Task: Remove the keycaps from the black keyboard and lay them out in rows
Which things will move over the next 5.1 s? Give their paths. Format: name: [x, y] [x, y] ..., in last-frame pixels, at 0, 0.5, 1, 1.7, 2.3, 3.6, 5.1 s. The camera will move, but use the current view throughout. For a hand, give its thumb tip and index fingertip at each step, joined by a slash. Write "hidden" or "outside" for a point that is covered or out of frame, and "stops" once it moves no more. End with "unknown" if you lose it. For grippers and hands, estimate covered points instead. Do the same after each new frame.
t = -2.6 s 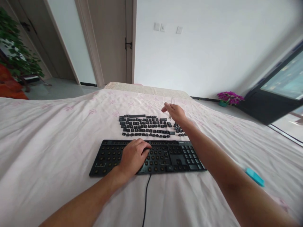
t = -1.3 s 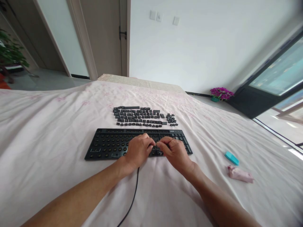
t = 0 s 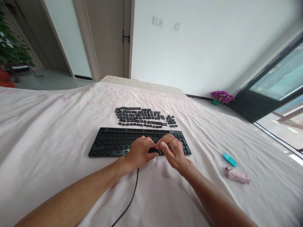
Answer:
wire keycap puller: [172, 144] [169, 140] [173, 148] [156, 134] hidden hidden hidden
wide black keycap: hidden hidden [155, 146] [152, 132] [157, 108] [158, 112] [158, 112]
left hand: [157, 153]/[157, 150] [163, 151]/[161, 151] [160, 148]/[159, 147] [153, 137]/[152, 130] [141, 139]/[145, 137] [139, 136]/[144, 135] [135, 108]/[134, 108]
right hand: [159, 142]/[157, 148] [165, 135]/[163, 148] [163, 141]/[160, 149] [157, 133]/[156, 136] [158, 107]/[158, 107] [172, 111]/[171, 113] [183, 126]/[182, 126]

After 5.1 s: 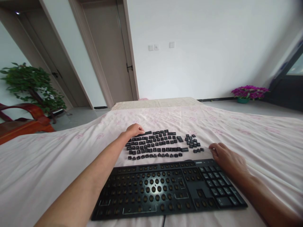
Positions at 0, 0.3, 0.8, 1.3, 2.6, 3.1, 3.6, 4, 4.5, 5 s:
black keyboard: [166, 188] [166, 188] [166, 188] [166, 188] [166, 188] [166, 188] [166, 188] [158, 195] [147, 200] [147, 200]
wire keycap puller: hidden hidden hidden hidden hidden hidden hidden hidden [223, 146] [198, 155]
left hand: [144, 133]/[144, 133] [144, 133]/[144, 133] [143, 131]/[142, 132] [132, 132]/[134, 132] [139, 131]/[139, 130] [151, 128]/[151, 129] [119, 158]/[119, 148] [111, 174]/[113, 159] [124, 166]/[126, 157] [181, 163]/[184, 162]
right hand: [212, 149]/[210, 149] [212, 149]/[210, 149] [212, 149]/[210, 149] [212, 149]/[210, 149] [212, 149]/[210, 149] [212, 149]/[210, 149] [214, 154]/[216, 162] [211, 160]/[218, 174] [218, 145]/[214, 154] [192, 153]/[187, 158]

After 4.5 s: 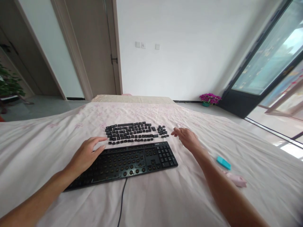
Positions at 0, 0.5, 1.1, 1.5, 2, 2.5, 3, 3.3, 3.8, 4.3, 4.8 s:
wire keycap puller: [177, 130] [161, 135] [159, 138] [163, 138] [165, 139] [166, 138] [166, 141] [166, 143] [161, 139] hidden hidden
small black keycap: hidden hidden hidden hidden hidden hidden hidden hidden [159, 141] [175, 130] [175, 131]
left hand: [106, 145]/[108, 140] [150, 142]/[153, 142] [151, 145]/[153, 145] [154, 147]/[155, 147] [155, 147]/[157, 148] [160, 148]/[159, 148] [160, 146]/[159, 147] [156, 145]/[159, 138] [157, 144]/[157, 132] [156, 143]/[158, 134] [156, 144]/[160, 139]
right hand: [174, 128]/[172, 136] [157, 133]/[154, 138] [155, 136]/[152, 143] [157, 138]/[155, 145] [157, 139]/[156, 147] [162, 132]/[161, 145] [161, 135]/[161, 146] [158, 138]/[157, 144] [159, 144]/[157, 143] [177, 131]/[176, 131] [178, 131]/[176, 130]

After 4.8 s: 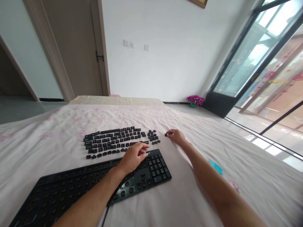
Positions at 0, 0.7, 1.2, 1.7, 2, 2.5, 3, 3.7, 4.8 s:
wire keycap puller: hidden [165, 142] [160, 146] [160, 145] [161, 145] [166, 143] [153, 147] hidden hidden
small black keycap: hidden hidden hidden hidden hidden hidden [149, 147] [170, 133] hidden
left hand: [146, 154]/[150, 148] [146, 158]/[150, 158] [147, 158]/[150, 156] [152, 157]/[151, 157] [153, 158]/[151, 156] [151, 156]/[150, 155] [150, 151]/[148, 146] [147, 153]/[149, 144] [148, 154]/[151, 149]
right hand: [169, 136]/[167, 134] [157, 143]/[154, 149] [150, 151]/[150, 155] [150, 151]/[150, 157] [155, 140]/[156, 155] [163, 134]/[162, 148] [150, 149]/[145, 144] [172, 134]/[171, 133] [165, 135]/[165, 133]

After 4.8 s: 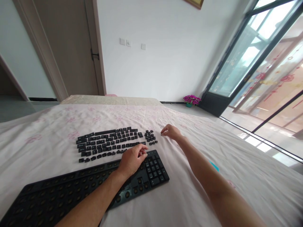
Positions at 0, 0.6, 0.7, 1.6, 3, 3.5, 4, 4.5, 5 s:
small black keycap: hidden hidden hidden hidden hidden hidden hidden [149, 148] [168, 133]
left hand: [145, 155]/[148, 150] [145, 154]/[148, 150] [145, 155]/[148, 150] [145, 156]/[148, 153] [155, 160]/[153, 158] [155, 156]/[153, 157] [152, 153]/[153, 150] [150, 150]/[146, 139] [149, 152]/[149, 141]
right hand: [162, 135]/[162, 133] [166, 135]/[165, 133] [166, 135]/[164, 133] [159, 140]/[156, 141] [153, 144]/[154, 158] [155, 143]/[155, 156] [156, 141]/[154, 152] [152, 150]/[149, 149] [171, 132]/[170, 132]

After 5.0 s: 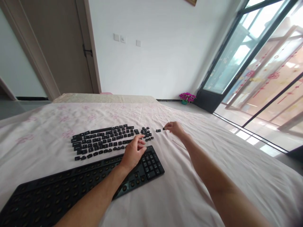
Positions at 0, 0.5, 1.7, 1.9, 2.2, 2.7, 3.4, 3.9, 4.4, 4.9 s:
wire keycap puller: hidden hidden hidden hidden hidden hidden hidden [194, 132] [161, 142] [162, 141]
pink cloth: hidden hidden [215, 182] [215, 190] [216, 193] [208, 160] [211, 158] stops
left hand: [145, 147]/[145, 137] [145, 148]/[146, 138] [146, 148]/[147, 141] [146, 148]/[147, 143] [146, 148]/[148, 145] [147, 149]/[148, 145] [147, 149]/[148, 146] [146, 148]/[149, 147] [145, 152]/[150, 148] [148, 153]/[152, 150]
right hand: [166, 128]/[165, 128] [165, 130]/[164, 129] [219, 168]/[216, 168] [217, 172]/[215, 170] [213, 186]/[212, 185] [212, 153]/[207, 150] [202, 151]/[203, 149] [191, 127]/[184, 135] [156, 139]/[156, 146] [152, 145]/[154, 150]

